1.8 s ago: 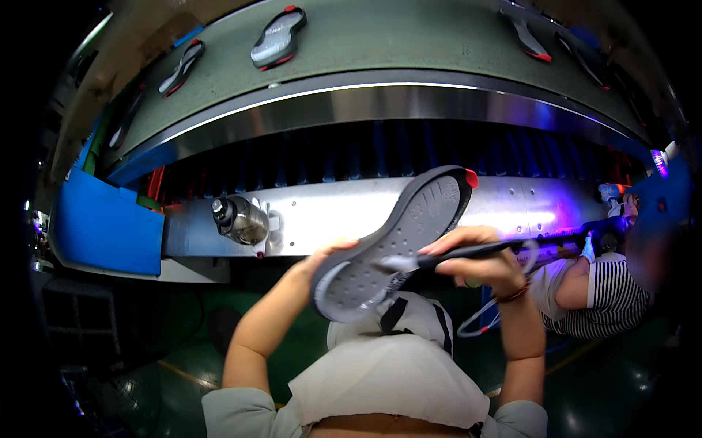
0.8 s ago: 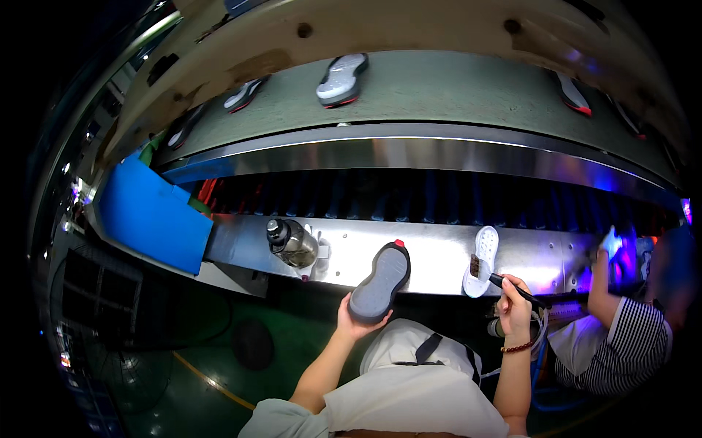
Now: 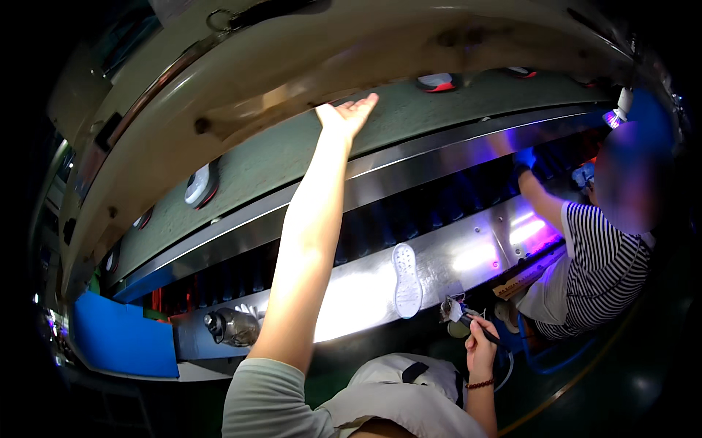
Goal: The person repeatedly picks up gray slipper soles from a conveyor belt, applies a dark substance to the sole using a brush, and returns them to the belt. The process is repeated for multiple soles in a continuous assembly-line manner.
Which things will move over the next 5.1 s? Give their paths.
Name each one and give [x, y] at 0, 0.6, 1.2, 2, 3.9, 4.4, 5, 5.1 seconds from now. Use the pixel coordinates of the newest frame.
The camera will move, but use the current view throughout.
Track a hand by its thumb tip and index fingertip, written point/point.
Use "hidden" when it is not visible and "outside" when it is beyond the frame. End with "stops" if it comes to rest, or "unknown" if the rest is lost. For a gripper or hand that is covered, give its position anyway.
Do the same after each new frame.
black-handled glue brush: [474, 325] [469, 331] [433, 315] [432, 316] [363, 375] [381, 376] [389, 374] [389, 373]
gray sole with black rim and red tip: [344, 97] [300, 102] stops
gray sole with black rim and red tip: [437, 82] [430, 79] [394, 160] [284, 353] [305, 333] [281, 321] [293, 306] [290, 303]
left hand: [314, 94]/[350, 100] [441, 97]/[430, 92] [355, 189]/[354, 182] [245, 338]/[293, 312] [264, 315]/[314, 283] [236, 309]/[287, 270] [246, 293]/[299, 261] [242, 290]/[296, 258]
right hand: [474, 322]/[474, 319] [466, 332]/[466, 326] [434, 317]/[432, 312] [432, 318]/[430, 309] [354, 369]/[345, 357] [377, 387]/[366, 376] [383, 383]/[373, 373] [395, 383]/[386, 369]

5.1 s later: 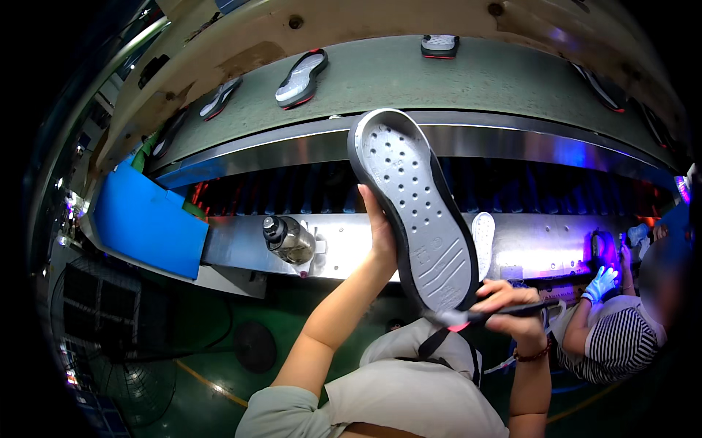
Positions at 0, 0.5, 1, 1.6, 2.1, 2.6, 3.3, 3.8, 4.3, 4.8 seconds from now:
black-handled glue brush: [485, 314] [480, 301] [492, 287] [489, 298] [512, 296] [521, 299] [489, 253] [463, 311] [486, 291] [487, 310]
gray sole with black rim and red tip: [417, 215] [457, 189] [460, 182] [491, 226] [473, 277] [452, 277] [440, 249] [433, 244] [443, 249] [419, 209]
left hand: [354, 189]/[416, 179] [390, 235]/[445, 215] [392, 221]/[445, 206] [435, 211]/[471, 221] [445, 252]/[461, 260] [410, 252]/[428, 262] [407, 226]/[457, 235] [398, 226]/[445, 228] [396, 226]/[451, 224] [365, 205]/[433, 188]
right hand: [486, 325]/[484, 309] [475, 307]/[475, 292] [483, 296]/[485, 282] [483, 312]/[478, 299] [499, 314]/[493, 301] [513, 315]/[506, 306] [485, 254]/[484, 244] [449, 301]/[449, 294] [471, 294]/[467, 283] [469, 318]/[470, 305]

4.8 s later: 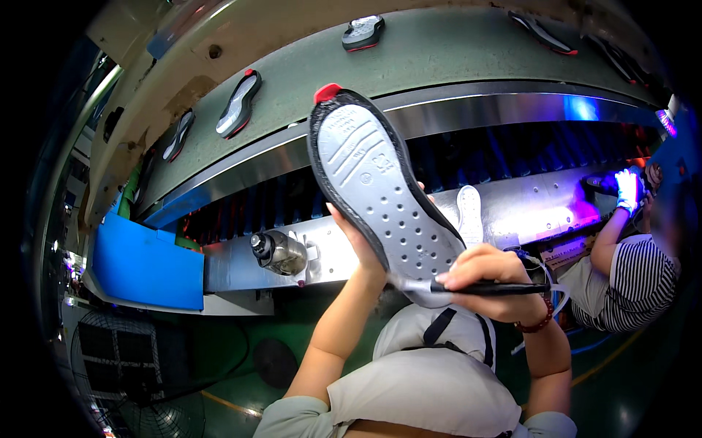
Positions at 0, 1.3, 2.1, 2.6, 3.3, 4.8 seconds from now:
black-handled glue brush: [472, 288] [476, 286] [511, 287] [523, 277] [504, 216] [520, 264]
gray sole with black rim and red tip: [384, 197] [459, 221] [436, 271] [422, 264] [430, 249] [443, 52]
left hand: [328, 205]/[395, 173] [399, 235]/[424, 230] [391, 248]/[406, 258] [357, 253]/[371, 255] [386, 246]/[411, 246] [442, 50]/[438, 60]
right hand: [455, 299]/[451, 286] [465, 303]/[458, 290] [501, 300]/[491, 291] [514, 289]/[507, 280] [494, 219]/[492, 213] [520, 262]/[519, 256]

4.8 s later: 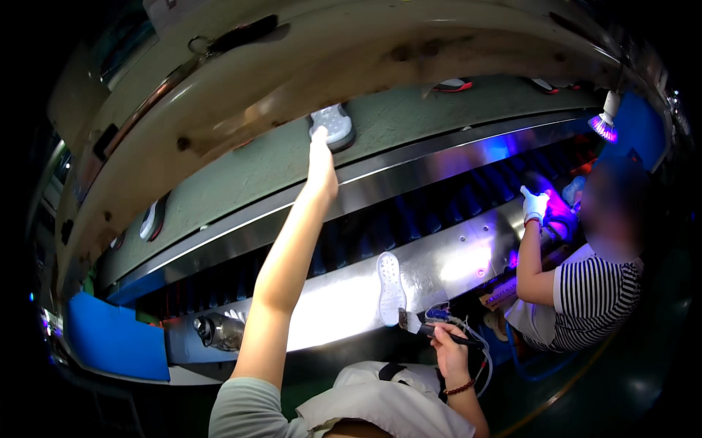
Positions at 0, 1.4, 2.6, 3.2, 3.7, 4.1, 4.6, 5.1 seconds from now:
black-handled glue brush: [437, 332] [426, 325] [345, 323] [341, 359] [350, 346] [354, 381] [370, 366] [391, 352]
gray sole with black rim and red tip: [331, 125] [300, 131] stops
gray sole with black rim and red tip: [452, 84] [398, 164] [307, 341] [306, 333] [323, 359] [296, 336] [279, 325] [270, 316]
left hand: [322, 127]/[329, 132] [361, 193]/[367, 187] [273, 321]/[318, 303] [284, 313]/[324, 296] [283, 319]/[337, 300] [260, 313]/[310, 290] [240, 303]/[281, 275] [226, 282]/[274, 260]
right hand: [436, 330]/[435, 324] [424, 322]/[419, 319] [348, 327]/[343, 316] [327, 356]/[326, 348] [337, 351]/[331, 340] [347, 385]/[337, 376] [362, 377]/[353, 366] [392, 361]/[383, 351]

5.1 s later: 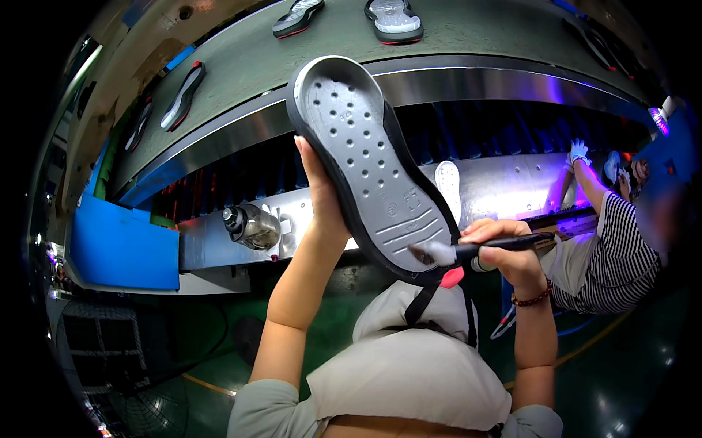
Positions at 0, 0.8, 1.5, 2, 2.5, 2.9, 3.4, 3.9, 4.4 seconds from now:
black-handled glue brush: [480, 247] [445, 275] [453, 265] [461, 258] [485, 249] [492, 253] [511, 257] [467, 193] [449, 279]
gray sole with black rim and red tip: [374, 172] [399, 151] [424, 148] [449, 193] [434, 240] [420, 248] [378, 209] [423, 227] [402, 217]
left hand: [294, 143]/[359, 126] [338, 201]/[390, 177] [346, 203]/[388, 178] [385, 191]/[416, 188] [403, 216]/[420, 219] [373, 236]/[386, 235] [324, 167]/[368, 179] [382, 190]/[446, 193] [358, 188]/[416, 186]
right hand: [479, 259]/[472, 246] [443, 285]/[439, 269] [449, 278]/[442, 261] [450, 273]/[441, 261] [475, 268]/[463, 258] [487, 269]/[477, 258] [505, 278]/[501, 255] [461, 194]/[458, 186] [438, 280]/[436, 270]

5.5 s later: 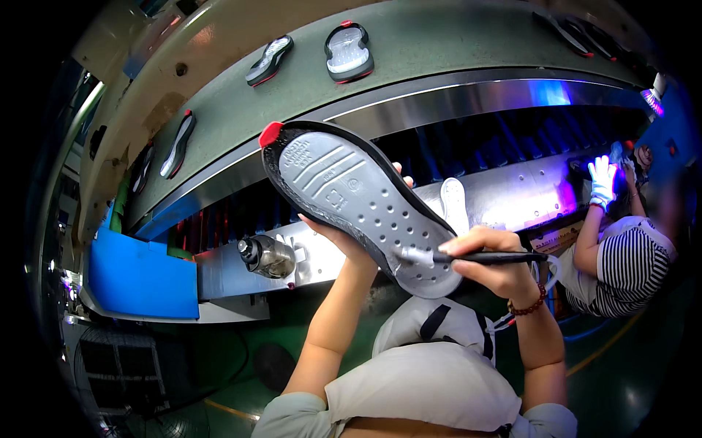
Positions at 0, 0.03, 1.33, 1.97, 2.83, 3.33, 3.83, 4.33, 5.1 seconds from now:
black-handled glue brush: [469, 257] [467, 256] [459, 290] [471, 289] [498, 273] [524, 277] [463, 259] [456, 267] [523, 277]
gray sole with black rim and red tip: [360, 208] [359, 206] [406, 180] [440, 254] [421, 270] [413, 277] [425, 245] [406, 247] [452, 36]
left hand: [299, 213]/[374, 160] [297, 214]/[371, 159] [365, 239]/[405, 221] [425, 246]/[435, 246] [383, 257]/[395, 259] [369, 259]/[383, 263] [391, 248]/[414, 248] [389, 243]/[413, 244] [459, 54]/[473, 65]
right hand: [454, 268]/[451, 254] [452, 273]/[449, 260] [453, 305]/[444, 292] [463, 308]/[449, 302] [492, 290]/[482, 281] [514, 290]/[503, 281] [461, 267]/[452, 255] [450, 269]/[446, 260] [525, 273]/[523, 267]

